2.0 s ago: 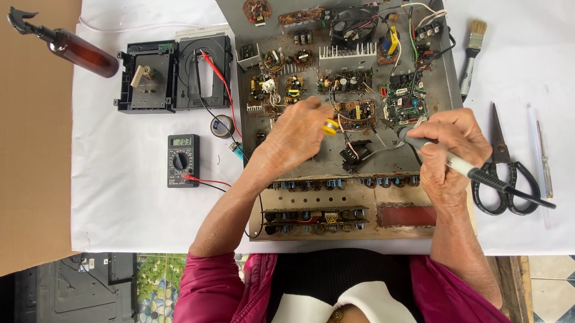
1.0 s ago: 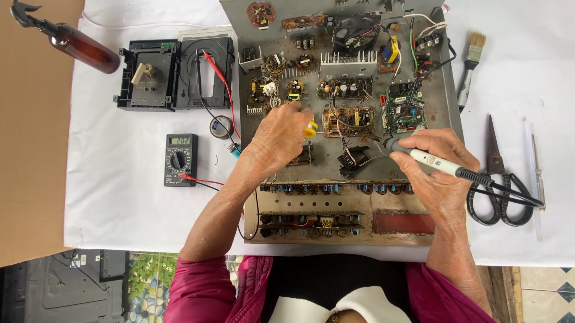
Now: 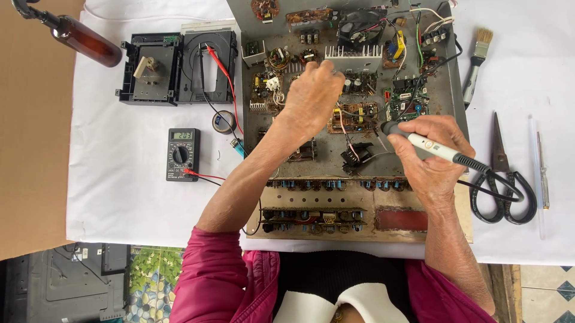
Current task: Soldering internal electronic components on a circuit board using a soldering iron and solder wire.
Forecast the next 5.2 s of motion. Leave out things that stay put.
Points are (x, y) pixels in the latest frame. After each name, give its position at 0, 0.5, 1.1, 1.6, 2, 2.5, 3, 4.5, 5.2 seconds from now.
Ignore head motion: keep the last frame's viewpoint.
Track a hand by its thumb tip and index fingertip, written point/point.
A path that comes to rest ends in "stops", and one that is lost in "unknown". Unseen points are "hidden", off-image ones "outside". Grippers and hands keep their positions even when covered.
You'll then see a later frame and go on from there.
white and grey soldering iron: (429, 145) (443, 140) (452, 128) (453, 130) (415, 147) (391, 162) (389, 161) (387, 161) (395, 160)
yellow solder wire spool: hidden hidden (320, 108) (319, 117) (333, 115) (329, 115) (330, 119) (331, 119) (329, 125)
left hand: (322, 96)/(332, 87) (326, 104)/(337, 90) (302, 113)/(316, 100) (307, 123)/(317, 106) (314, 120)/(325, 111) (320, 124)/(322, 110) (322, 126)/(323, 111) (324, 127)/(326, 111) (322, 132)/(325, 116)
right hand: (390, 130)/(402, 127) (405, 121)/(416, 120) (417, 107)/(429, 107) (418, 109)/(430, 110) (386, 134)/(397, 129) (369, 159)/(370, 144) (369, 154)/(368, 141) (369, 153)/(366, 140) (371, 150)/(375, 136)

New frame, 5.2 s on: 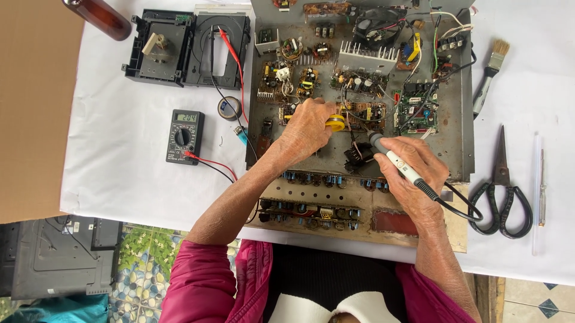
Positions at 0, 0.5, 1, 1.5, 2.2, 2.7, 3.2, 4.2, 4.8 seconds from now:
white and grey soldering iron: (400, 164) (398, 165) (396, 165) (395, 166) (394, 166) (394, 165) (401, 169) (440, 178) (429, 154)
yellow solder wire spool: (335, 123) (336, 125) (339, 128) (339, 131) (339, 130) (340, 131) (341, 134) (339, 131) (336, 131)
left hand: (328, 129)/(332, 114) (330, 130)/(334, 115) (333, 135)/(336, 117) (333, 137)/(334, 120) (333, 138)/(334, 121) (334, 139)/(335, 125) (337, 141)/(336, 129) (333, 137)/(332, 128) (328, 136)/(332, 126)
right hand: (377, 152)/(382, 139) (375, 152)/(380, 141) (375, 154)/(379, 140) (372, 154)/(377, 143) (374, 150)/(380, 138) (373, 155)/(378, 144) (377, 154)/(383, 143) (406, 163)/(423, 151) (402, 146)/(416, 135)

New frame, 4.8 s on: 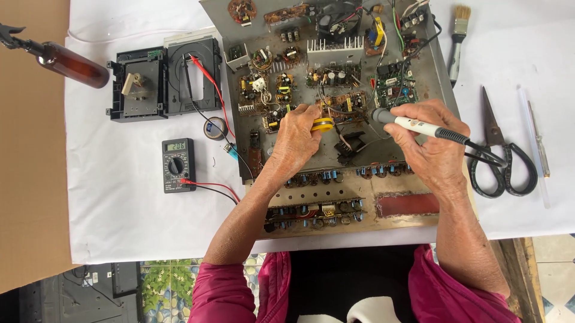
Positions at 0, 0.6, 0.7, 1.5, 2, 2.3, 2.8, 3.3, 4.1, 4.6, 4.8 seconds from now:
white and grey soldering iron: (413, 125) (421, 122) (422, 121) (417, 138) (417, 138) (417, 136) (418, 137) (418, 136) (416, 147) (418, 153) (418, 155)
yellow solder wire spool: (322, 125) (315, 123) (315, 122) (338, 118) (338, 117) (340, 118) (340, 118) (340, 119) (337, 121) stops
left hand: (315, 131)/(317, 121) (307, 129)/(305, 125) (308, 128)/(306, 124) (336, 125)/(335, 115) (337, 124)/(334, 114) (338, 125)/(335, 115) (338, 126)/(335, 117) (338, 127)/(335, 118) (335, 129)/(331, 122) stops
right hand: (386, 123)/(396, 109) (394, 115)/(405, 108) (395, 115)/(408, 106) (390, 129)/(398, 119) (390, 129)/(398, 120) (390, 128)/(398, 120) (390, 128)/(399, 120) (390, 127)/(399, 120) (387, 130)/(398, 128) (391, 131)/(398, 135) (392, 131)/(398, 136)

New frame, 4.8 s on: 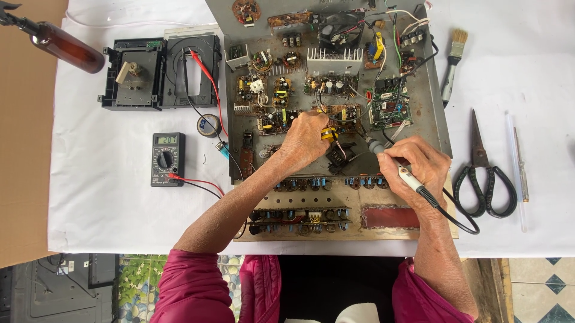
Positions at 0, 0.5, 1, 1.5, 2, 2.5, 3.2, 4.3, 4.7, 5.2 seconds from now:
left hand: (325, 141)/(323, 130) (324, 145)/(326, 128) (325, 144)/(323, 122) (326, 144)/(325, 124) (327, 144)/(326, 123) (327, 143)/(326, 122) (327, 145)/(326, 124) (324, 136)/(329, 120) (312, 135)/(313, 122) (312, 70)/(317, 53)

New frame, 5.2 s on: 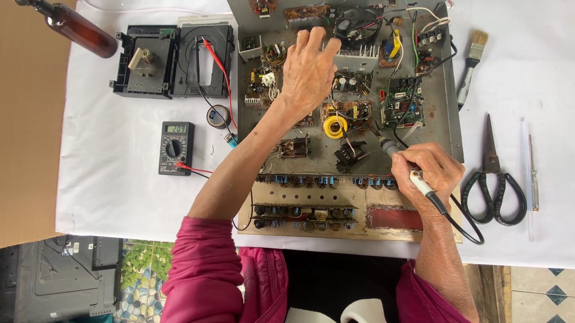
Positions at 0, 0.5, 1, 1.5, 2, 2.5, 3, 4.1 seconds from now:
left hand: (326, 64)/(332, 47) (332, 65)/(330, 42) (314, 71)/(328, 45) (312, 70)/(328, 43) (325, 109)/(331, 100) (320, 136)/(323, 134) (333, 127)/(324, 115) (327, 127)/(337, 113)

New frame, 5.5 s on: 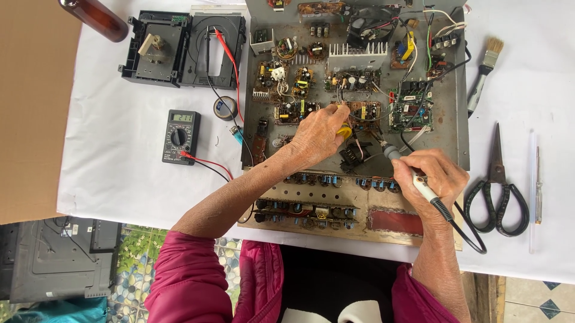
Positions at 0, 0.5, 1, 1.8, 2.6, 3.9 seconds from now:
left hand: (340, 137)/(342, 120) (338, 145)/(341, 124) (339, 142)/(334, 128) (334, 141)/(336, 120) (334, 140)/(336, 121) (340, 145)/(333, 124)

